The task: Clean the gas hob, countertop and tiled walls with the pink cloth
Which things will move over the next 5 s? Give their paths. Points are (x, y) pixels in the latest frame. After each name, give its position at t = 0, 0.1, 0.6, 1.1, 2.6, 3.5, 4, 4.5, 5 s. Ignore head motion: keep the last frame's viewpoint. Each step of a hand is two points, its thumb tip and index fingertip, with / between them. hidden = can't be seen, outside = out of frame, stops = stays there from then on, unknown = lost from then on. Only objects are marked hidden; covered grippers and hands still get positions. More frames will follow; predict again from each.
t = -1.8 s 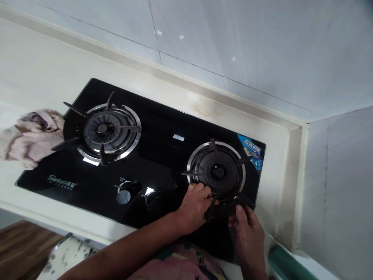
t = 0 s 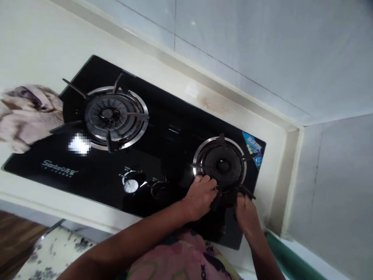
left hand: (218, 197)/(216, 197) (217, 196)/(217, 194) (201, 202)/(204, 184) (204, 194)/(210, 187) (208, 194)/(212, 189) (215, 195)/(214, 189) stops

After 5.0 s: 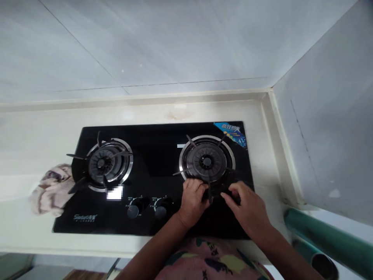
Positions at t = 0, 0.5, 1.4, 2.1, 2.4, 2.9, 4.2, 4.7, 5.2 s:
black burner grate: (207, 164) (207, 163) (203, 140) (204, 137) (204, 134) (206, 161) (205, 165) stops
left hand: (210, 193)/(209, 188) (212, 200)/(210, 189) (207, 144)/(202, 150) (210, 135)/(204, 146) (210, 135)/(205, 143) (213, 194)/(210, 185) (116, 240)/(130, 224) (62, 198)/(54, 188) unknown
right hand: (220, 194)/(224, 195) (219, 188)/(217, 193) (205, 151)/(219, 149) (203, 146)/(213, 147) (203, 147)/(208, 146) (230, 175)/(226, 170) unknown

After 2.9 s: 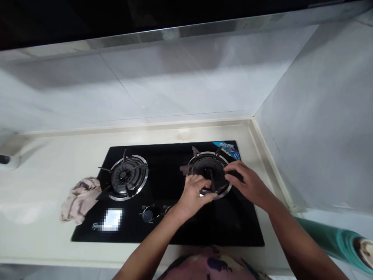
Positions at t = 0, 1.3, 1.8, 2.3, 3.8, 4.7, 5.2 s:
pink cloth: (81, 199) (81, 199) (85, 200) hidden (166, 180) (193, 225) (256, 209)
left hand: (215, 194)/(212, 188) (137, 235)/(146, 226) (90, 204)/(84, 196) unknown

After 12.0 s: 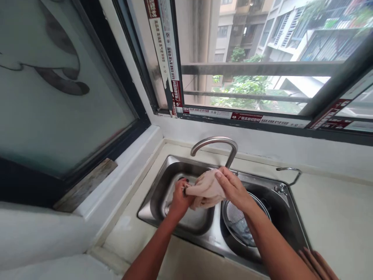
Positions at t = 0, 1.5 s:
left hand: (195, 194)/(190, 186) (191, 163)/(198, 167)
right hand: (215, 174)/(216, 183) (221, 190)/(217, 179)

